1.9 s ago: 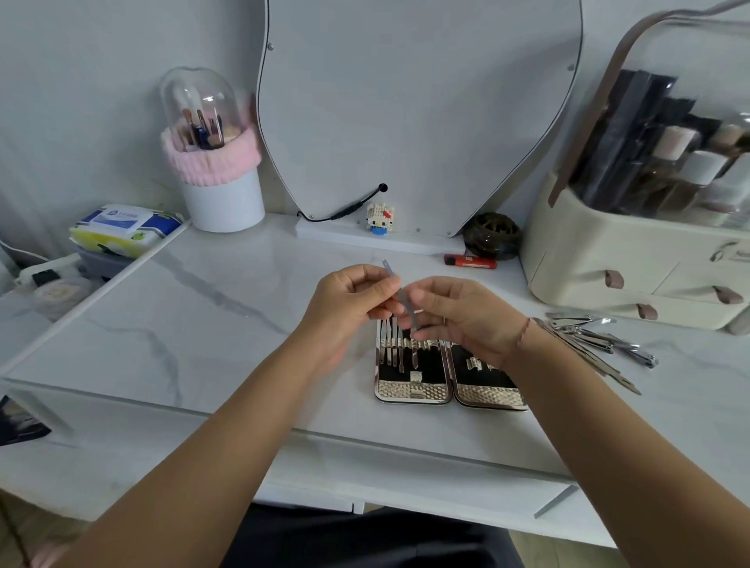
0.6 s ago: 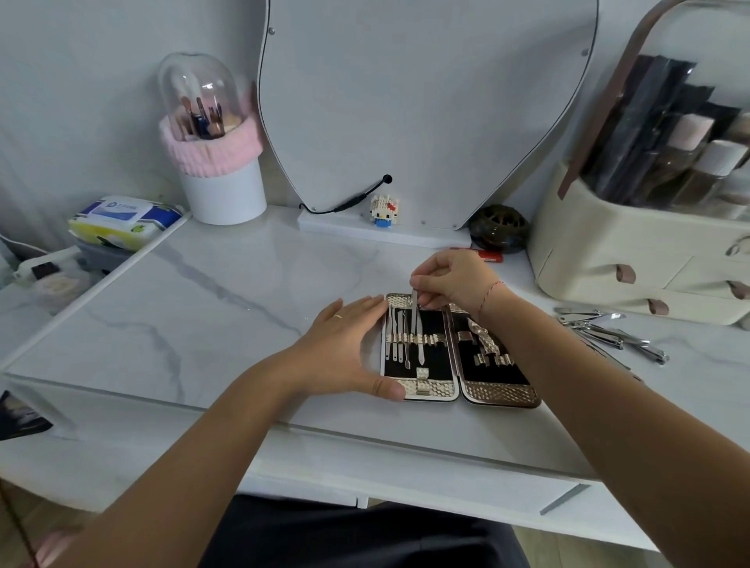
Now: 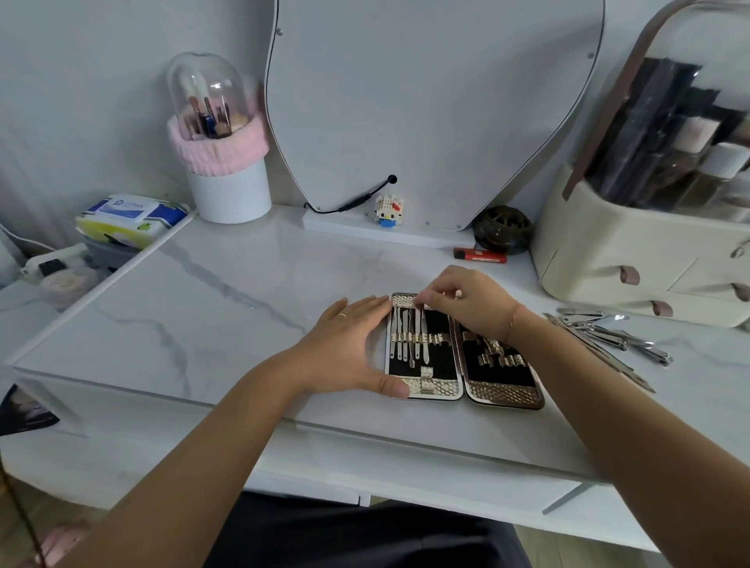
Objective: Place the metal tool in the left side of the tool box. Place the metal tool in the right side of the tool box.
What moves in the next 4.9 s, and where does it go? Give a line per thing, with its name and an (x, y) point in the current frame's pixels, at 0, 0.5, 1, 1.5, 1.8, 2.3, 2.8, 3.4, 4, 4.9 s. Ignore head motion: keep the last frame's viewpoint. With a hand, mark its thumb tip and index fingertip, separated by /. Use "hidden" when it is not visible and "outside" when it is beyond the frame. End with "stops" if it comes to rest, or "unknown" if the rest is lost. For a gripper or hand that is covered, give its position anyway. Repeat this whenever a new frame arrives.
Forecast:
slim steel manicure pick: hidden hidden hidden hidden (574, 338) (552, 327) (479, 329) (483, 323) (483, 347) (484, 356)
right hand: (418, 290)/(416, 301) (419, 306)/(413, 303) (570, 342)/(575, 340) (580, 342)/(590, 357) (575, 339)/(572, 348) (546, 308)/(535, 283) (476, 308)/(472, 295) (484, 293)/(483, 288) (477, 319)/(474, 316) (543, 348)/(558, 345)

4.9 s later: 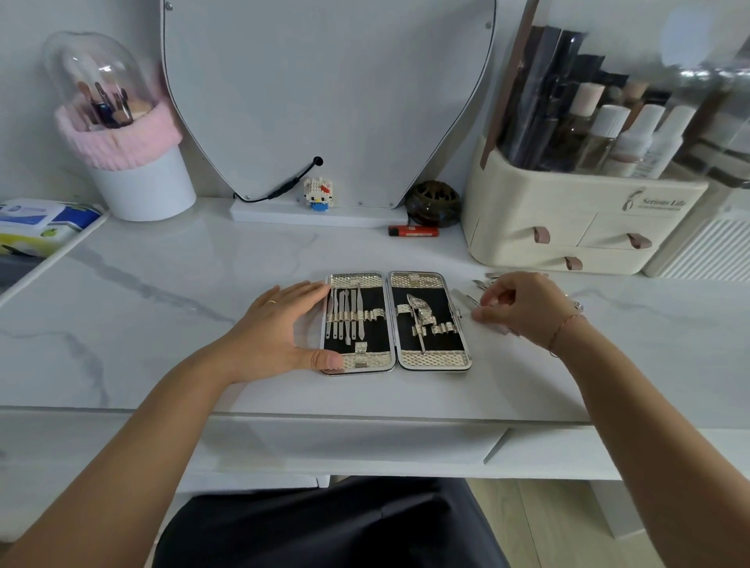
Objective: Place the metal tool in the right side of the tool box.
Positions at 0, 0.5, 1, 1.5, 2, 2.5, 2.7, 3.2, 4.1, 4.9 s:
thin steel ear pick: hidden (490, 318) (494, 303) (447, 287) (444, 301) (453, 325) stops
thin steel spoon-tipped pick: hidden hidden hidden hidden hidden hidden hidden hidden (505, 322) (482, 291)
right hand: (471, 311)/(484, 307) (469, 307)/(492, 323) (477, 293)/(489, 303) (440, 280)/(439, 261) (435, 283)/(435, 276) (437, 303)/(438, 296) (440, 303)/(438, 298) (462, 283)/(454, 280) (495, 313)/(518, 326) (474, 286)/(474, 282)

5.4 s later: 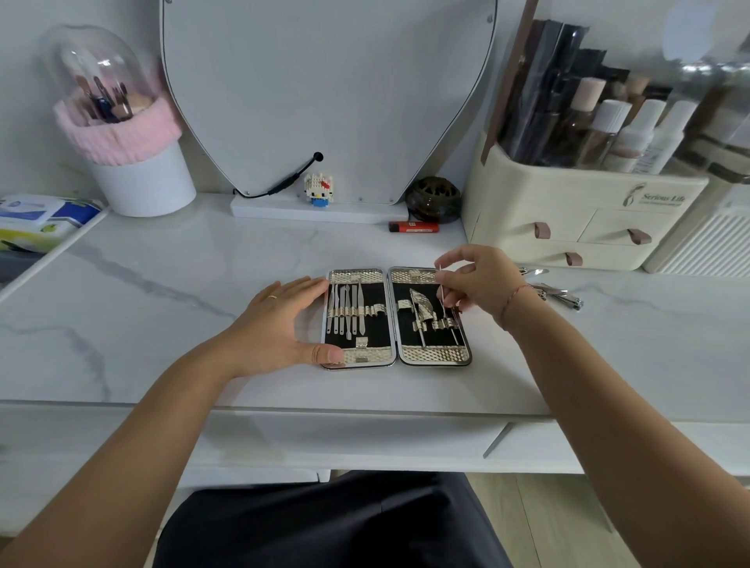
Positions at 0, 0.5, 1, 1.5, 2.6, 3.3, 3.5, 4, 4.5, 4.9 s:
thin steel spoon-tipped pick: (442, 293) (441, 299) (442, 301) (443, 319) stops
thin steel needle tool: hidden hidden hidden hidden (513, 313) (513, 313) (510, 312) (508, 314) (486, 299) (452, 287)
right hand: (436, 275)/(436, 268) (432, 277)/(436, 273) (435, 277)/(438, 273) (442, 265)/(434, 291) (505, 300)/(506, 303) (520, 314)/(518, 315) (509, 322)/(505, 322) (509, 312)/(527, 324) (484, 299)/(482, 287) (446, 285)/(444, 263)

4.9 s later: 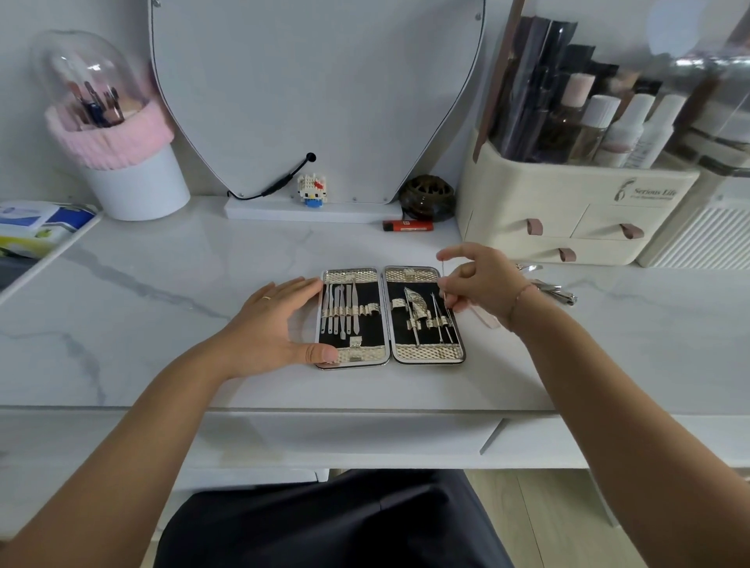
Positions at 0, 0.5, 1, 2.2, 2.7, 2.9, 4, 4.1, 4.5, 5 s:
thin steel needle tool: (445, 285) (443, 298) (451, 322) stops
flat metal nail file: (480, 314) hidden hidden (481, 309) (403, 263) (401, 266) (401, 314) stops
right hand: (440, 283)/(437, 261) (434, 289)/(432, 275) (447, 291)/(434, 290) (476, 307)/(483, 309) (397, 270)/(403, 234) (395, 272)/(402, 240) (409, 275)/(396, 275) (421, 270)/(409, 264) (511, 300)/(512, 295) (515, 287)/(512, 294)

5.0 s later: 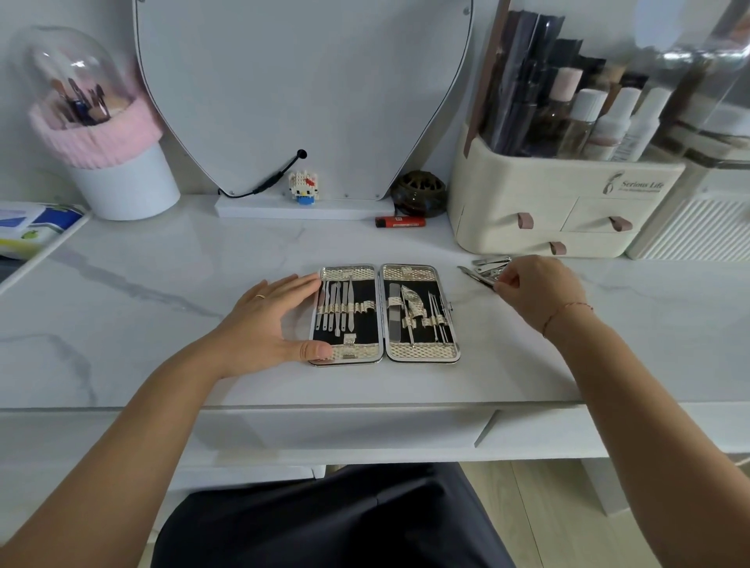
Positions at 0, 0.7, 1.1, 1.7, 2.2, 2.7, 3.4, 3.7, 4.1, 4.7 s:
slender steel cuticle stick: (497, 285) (414, 273) (360, 269) (361, 280) (358, 288) (358, 291) (358, 297) (357, 297) stops
right hand: (506, 281)/(504, 288) (411, 277)/(408, 238) (358, 267)/(359, 239) (357, 268)/(362, 251) (369, 256)/(357, 259) (374, 258)/(362, 263) (369, 260)/(352, 268) (370, 260)/(355, 267) (373, 261)/(359, 266) (373, 260)/(361, 265)

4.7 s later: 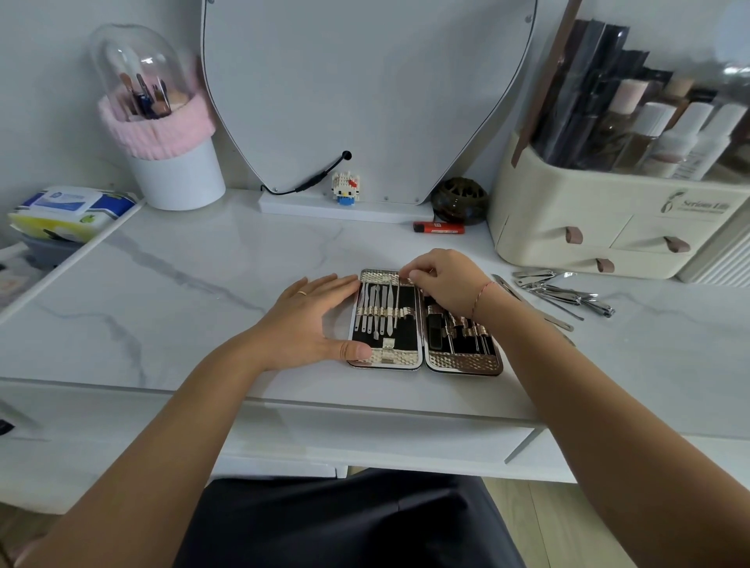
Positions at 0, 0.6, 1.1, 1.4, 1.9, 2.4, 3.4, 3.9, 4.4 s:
small steel tweezers: hidden hidden hidden (557, 312) (418, 280) (405, 279) (413, 279) (404, 277) (397, 277)
right hand: (414, 265)/(400, 269) (475, 260)/(465, 250) (539, 313)/(546, 318) (543, 309)/(549, 317) (413, 273)/(410, 270) (412, 273)/(406, 272) (422, 280)/(422, 276) (413, 273)/(410, 272) (404, 274)/(402, 273)

